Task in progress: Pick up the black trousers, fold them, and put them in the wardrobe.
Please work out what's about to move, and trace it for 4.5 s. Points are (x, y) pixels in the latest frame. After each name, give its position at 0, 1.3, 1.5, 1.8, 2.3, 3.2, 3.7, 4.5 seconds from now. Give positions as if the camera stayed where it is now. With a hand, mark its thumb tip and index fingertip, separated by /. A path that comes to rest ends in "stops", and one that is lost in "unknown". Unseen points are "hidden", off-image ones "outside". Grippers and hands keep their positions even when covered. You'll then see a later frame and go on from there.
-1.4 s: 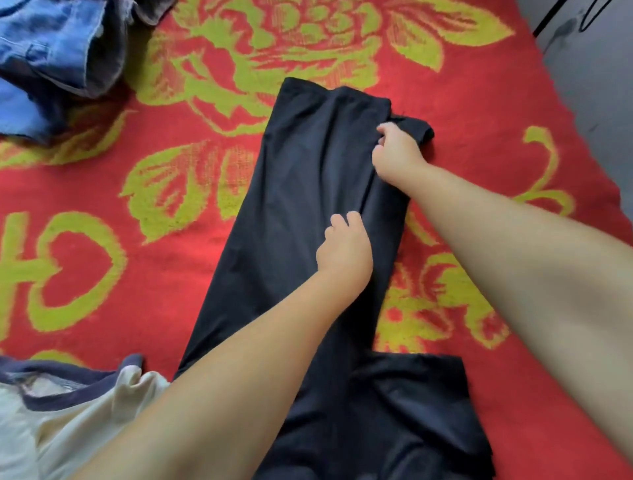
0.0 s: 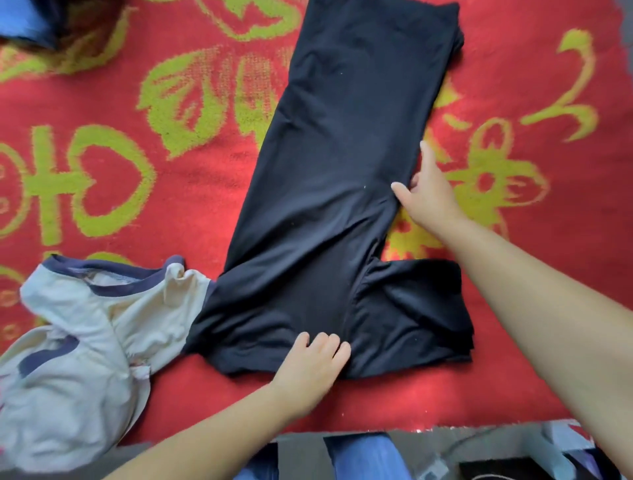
black trousers: (331, 203) (315, 213) (319, 209) (318, 219) (321, 211) (321, 264) (332, 247) (322, 294)
left hand: (321, 393)/(335, 357) (208, 322)/(238, 294) (229, 312)/(265, 304) (227, 339)/(269, 341) (247, 236)/(254, 241) (230, 331)/(253, 337) (278, 222)/(270, 227) (242, 326)/(292, 312)
right hand: (388, 185)/(421, 144) (332, 386)/(312, 324) (345, 397)/(315, 329) (346, 378)/(319, 350) (366, 243)/(376, 225) (345, 373)/(333, 382) (382, 249)/(402, 230) (375, 349)/(330, 322)

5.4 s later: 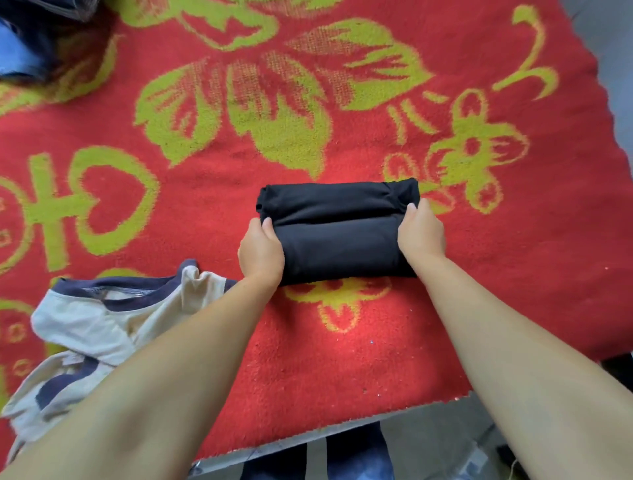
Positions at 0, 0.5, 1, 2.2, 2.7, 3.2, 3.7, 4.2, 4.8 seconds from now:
black trousers: (340, 231) (340, 232) (338, 220) hidden hidden hidden hidden outside outside
left hand: (261, 218)/(262, 231) (260, 183)/(254, 190) (308, 263)/(333, 216) unknown
right hand: (416, 203)/(418, 209) (406, 176)/(414, 182) (371, 249)/(346, 207) unknown

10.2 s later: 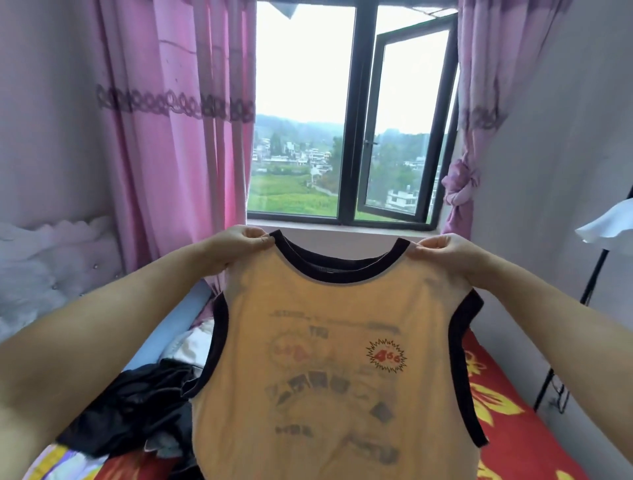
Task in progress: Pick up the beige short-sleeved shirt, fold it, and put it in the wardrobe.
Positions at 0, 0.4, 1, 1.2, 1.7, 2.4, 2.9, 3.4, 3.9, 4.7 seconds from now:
beige shirt with navy trim: (334, 381) (331, 410) (301, 385) (319, 385) (368, 388) (336, 322) (347, 468) outside outside outside
left hand: (276, 239)/(275, 250) (330, 260)/(336, 267) (325, 286)/(335, 248) (327, 283)/(333, 275) (346, 280)/(339, 284) (327, 241)/(314, 246) outside outside outside outside
right hand: (406, 252)/(408, 262) (337, 250)/(343, 268) (339, 265)/(320, 263) (351, 263)/(334, 267) (385, 257)/(374, 255) (391, 242)/(385, 248) outside outside outside outside

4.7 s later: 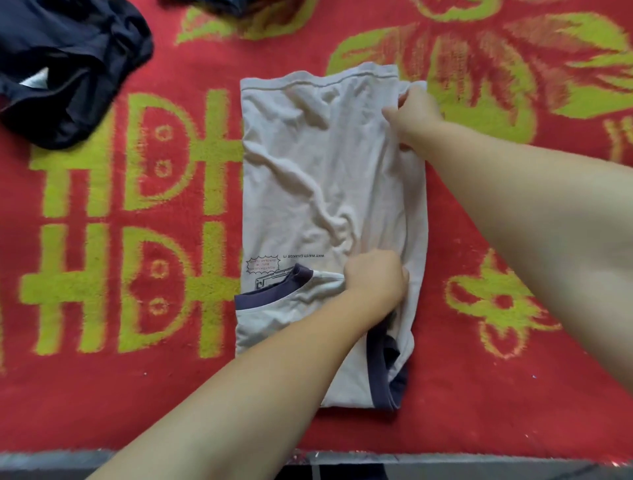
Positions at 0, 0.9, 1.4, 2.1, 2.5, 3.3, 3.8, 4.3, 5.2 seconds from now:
beige shirt with navy trim: (326, 233) (334, 235) (335, 236) (332, 217) (330, 217) (331, 217) (332, 315) (330, 262) (329, 253)
left hand: (392, 259)/(384, 266) (310, 389)/(320, 321) (247, 373)/(283, 336) (253, 234)/(254, 245) (262, 253)/(238, 221) (277, 308)/(293, 260) (232, 337)/(254, 348) (279, 230)/(260, 192) (299, 301)/(317, 251)
right hand: (390, 108)/(391, 113) (360, 338)/(338, 288) (395, 382)/(352, 342) (398, 229)/(399, 233) (372, 245)/(379, 206) (382, 309)/(346, 262) (399, 314)/(391, 313) (374, 219)/(380, 184) (362, 284)/(331, 255)

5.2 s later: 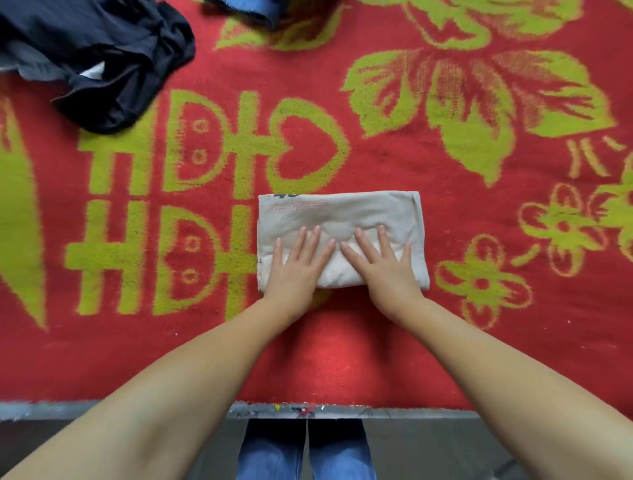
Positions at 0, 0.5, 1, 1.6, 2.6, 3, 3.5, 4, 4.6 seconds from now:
beige shirt with navy trim: (340, 238) (244, 141) outside hidden outside outside outside outside outside
left hand: (312, 278)/(331, 235) (156, 180)/(206, 89) unknown
right hand: (368, 264)/(342, 239) (326, 151)/(246, 98) outside unknown

